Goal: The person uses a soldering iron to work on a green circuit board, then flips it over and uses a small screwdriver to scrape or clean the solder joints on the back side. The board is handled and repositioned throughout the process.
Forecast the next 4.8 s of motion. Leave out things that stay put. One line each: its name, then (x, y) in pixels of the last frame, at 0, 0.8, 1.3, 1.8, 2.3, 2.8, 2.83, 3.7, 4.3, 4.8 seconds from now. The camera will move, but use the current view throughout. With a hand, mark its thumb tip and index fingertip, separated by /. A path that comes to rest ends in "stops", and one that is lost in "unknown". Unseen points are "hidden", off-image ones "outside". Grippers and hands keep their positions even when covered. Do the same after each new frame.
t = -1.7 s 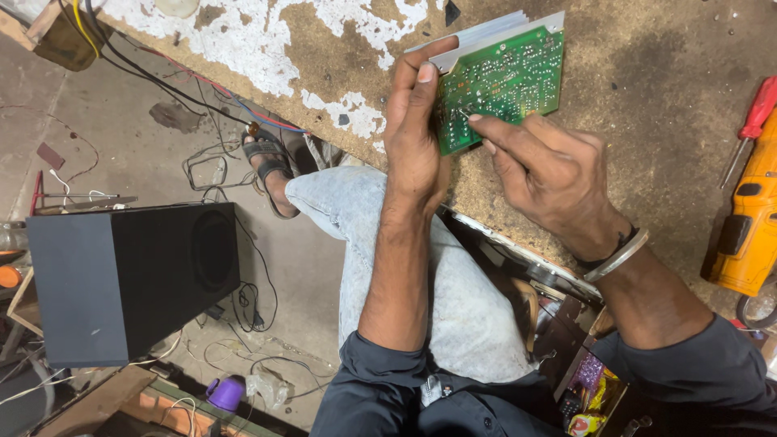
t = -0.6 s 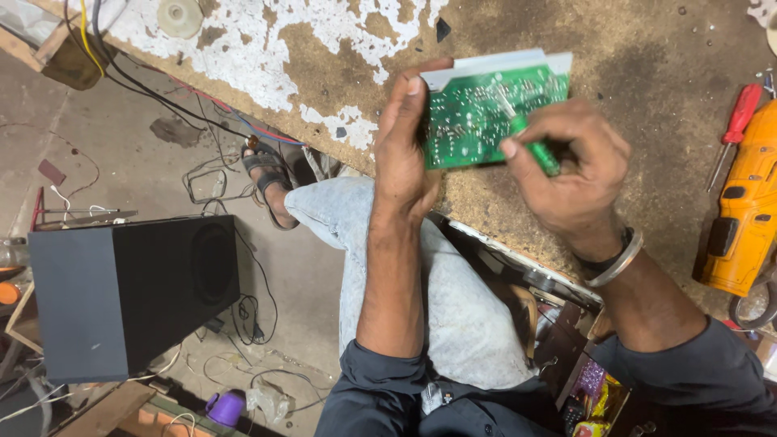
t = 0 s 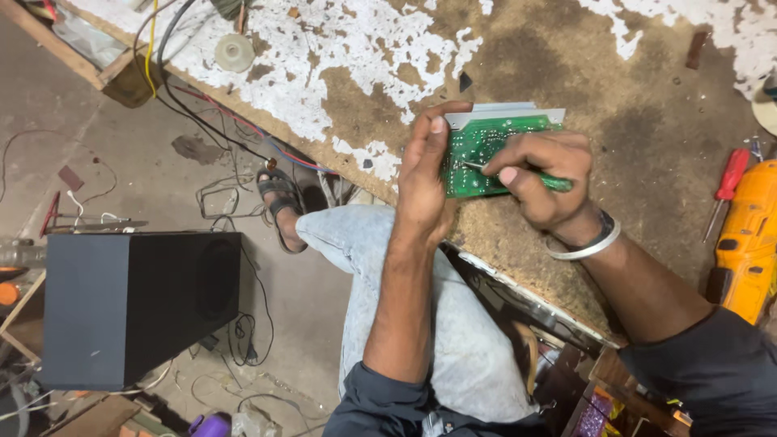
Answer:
small green screwdriver: (524, 176) (517, 184) (522, 179) (501, 185) (502, 185) (500, 185) (501, 185) (509, 184) (510, 185) (516, 182)
right hand: (505, 167)/(490, 164) (503, 173)/(493, 172) (506, 167)/(489, 164) (487, 175)/(468, 169) (487, 173)/(470, 169) (483, 174)/(464, 169) (483, 175)/(465, 171) (494, 173)/(474, 171) stops

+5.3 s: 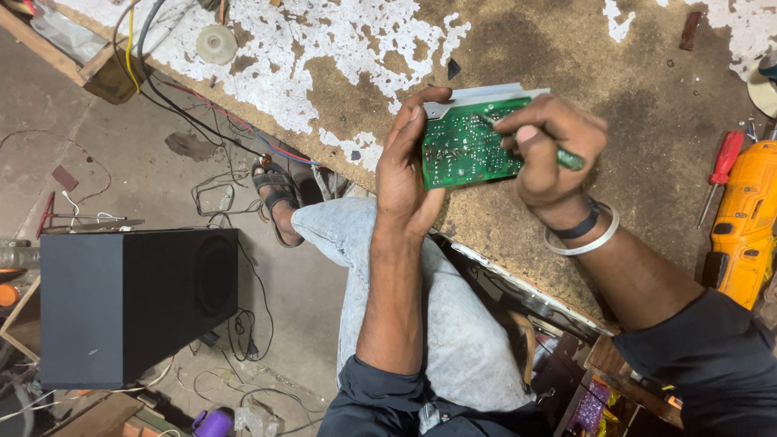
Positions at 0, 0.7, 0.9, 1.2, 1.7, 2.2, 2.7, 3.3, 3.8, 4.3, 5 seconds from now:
small green screwdriver: (539, 144) (539, 139) (542, 139) (528, 145) (522, 145) (541, 142) (523, 134) (516, 154) (515, 145) (520, 144) (525, 140)
left hand: (418, 109)/(445, 95) (418, 111)/(443, 97) (417, 110)/(442, 96) (416, 112)/(441, 99) (405, 118)/(422, 100) (420, 107)/(441, 93) (455, 129)/(437, 97) (454, 147)/(409, 92) (448, 124)/(458, 91) (439, 136)/(458, 91) (440, 116)/(419, 74)
right hand: (535, 120)/(507, 126) (538, 119)/(511, 123) (540, 122)/(512, 126) (519, 127)/(494, 129) (512, 133)/(488, 135) (534, 131)/(508, 137) (496, 122)/(498, 110) (487, 139)/(486, 133) (484, 127)/(483, 121) (492, 125)/(489, 126) (500, 117)/(489, 119)

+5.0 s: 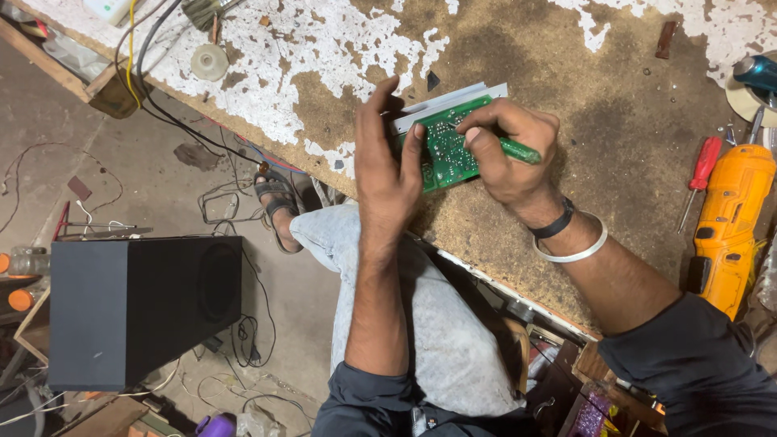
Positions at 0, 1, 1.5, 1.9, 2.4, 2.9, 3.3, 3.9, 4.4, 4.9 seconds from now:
small green screwdriver: (500, 144) (495, 154) (497, 152) (483, 149) (489, 151) (489, 151) (485, 147) (491, 151) (497, 146) (487, 148)
left hand: (416, 124)/(393, 85) (441, 135)/(428, 101) (396, 120)/(407, 104) (367, 116)/(375, 119) (418, 126)/(411, 106) (417, 125)/(411, 107) (417, 125)/(411, 107) (421, 125)/(412, 107) (432, 130)/(412, 115) (439, 150)/(416, 113)
right hand: (474, 124)/(467, 125) (464, 141)/(463, 138) (469, 139)/(465, 136) (457, 141)/(455, 132) (464, 134)/(458, 133) (459, 135)/(457, 136) (454, 134)/(454, 132) (462, 136)/(460, 135) (471, 131)/(466, 128) (459, 137)/(457, 132)

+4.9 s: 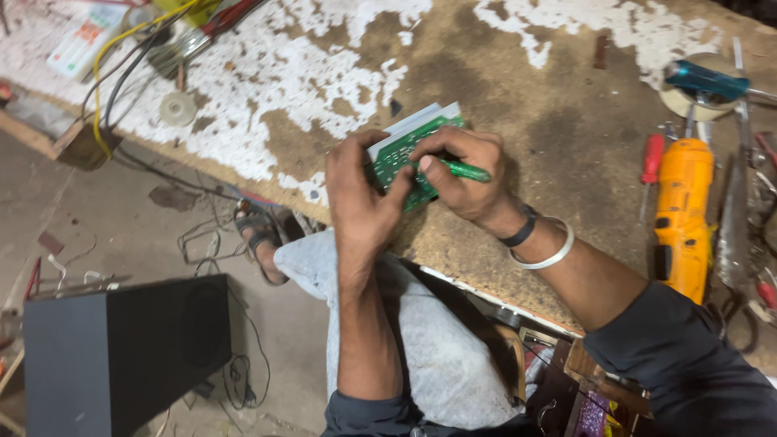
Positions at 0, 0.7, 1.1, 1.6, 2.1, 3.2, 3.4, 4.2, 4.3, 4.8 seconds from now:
small green screwdriver: (449, 166) (497, 140) (475, 154) (481, 150) (466, 178) (477, 148) (475, 152) (460, 161) stops
left hand: (406, 172)/(381, 139) (414, 169)/(384, 138) (406, 158)/(384, 136) (406, 159)/(384, 137) (419, 174)/(411, 158) (393, 152)/(381, 133) stops
right hand: (421, 158)/(420, 153) (482, 116)/(466, 121) (460, 135)/(446, 140) (462, 133)/(448, 139) (440, 169)/(437, 160) (458, 129)/(446, 132) (451, 135)/(444, 138) (438, 150)/(434, 153) (440, 149)/(436, 152) (443, 153)/(435, 155)

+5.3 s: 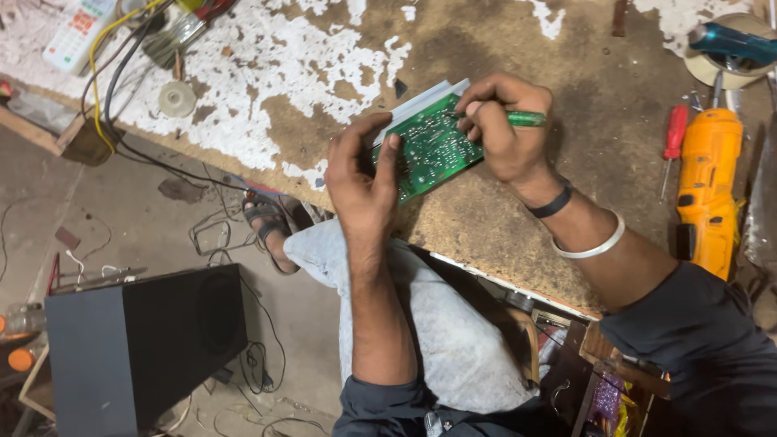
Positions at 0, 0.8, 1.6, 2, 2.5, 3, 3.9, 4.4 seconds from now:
right hand: (476, 103)/(459, 108) (483, 102)/(466, 113) (486, 103)/(468, 110) (487, 104)/(471, 115) (485, 106)/(469, 115) (486, 109)/(469, 119) (493, 102)/(472, 114) (492, 103)/(473, 115)

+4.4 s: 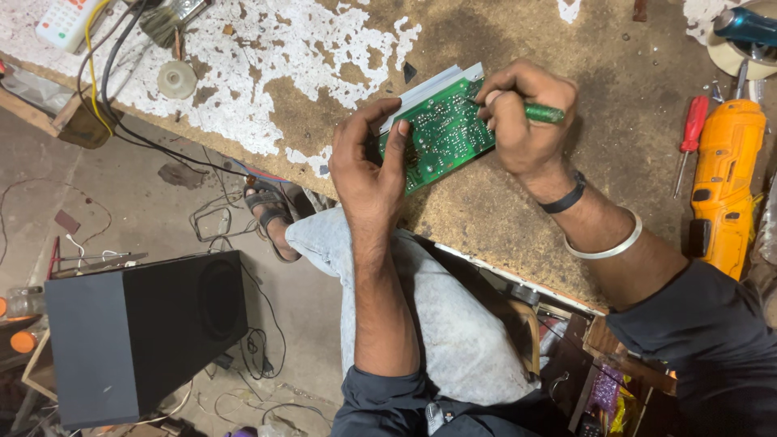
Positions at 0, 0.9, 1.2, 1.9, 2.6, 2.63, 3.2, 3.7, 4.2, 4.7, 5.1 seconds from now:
green circuit board with metal heat sink: (441, 127) (440, 127) (442, 128) (444, 128) (423, 134) (421, 134) (424, 137) (424, 139) (426, 148) (424, 149) (422, 142)
small green screwdriver: (520, 108) (515, 115) (518, 112) (533, 105) (503, 83) (503, 84) (488, 90) (488, 93) (505, 105) (474, 142) (474, 154)
left hand: (404, 125)/(391, 106) (405, 125)/(392, 106) (404, 125)/(392, 106) (406, 124)/(393, 105) (358, 119)/(349, 94) (356, 119)/(340, 95) (364, 116)/(361, 107) (365, 117)/(362, 109) (396, 121)/(368, 94) (421, 140)/(397, 107) (369, 121)/(383, 108)
right hand: (506, 86)/(484, 99) (504, 91)/(482, 102) (505, 91)/(483, 102) (522, 85)/(501, 96) (460, 89)/(463, 63) (459, 92)/(461, 64) (454, 105)/(451, 76) (450, 115)/(449, 88) (530, 94)/(469, 83) (444, 136)/(447, 121) (451, 152)/(446, 146)

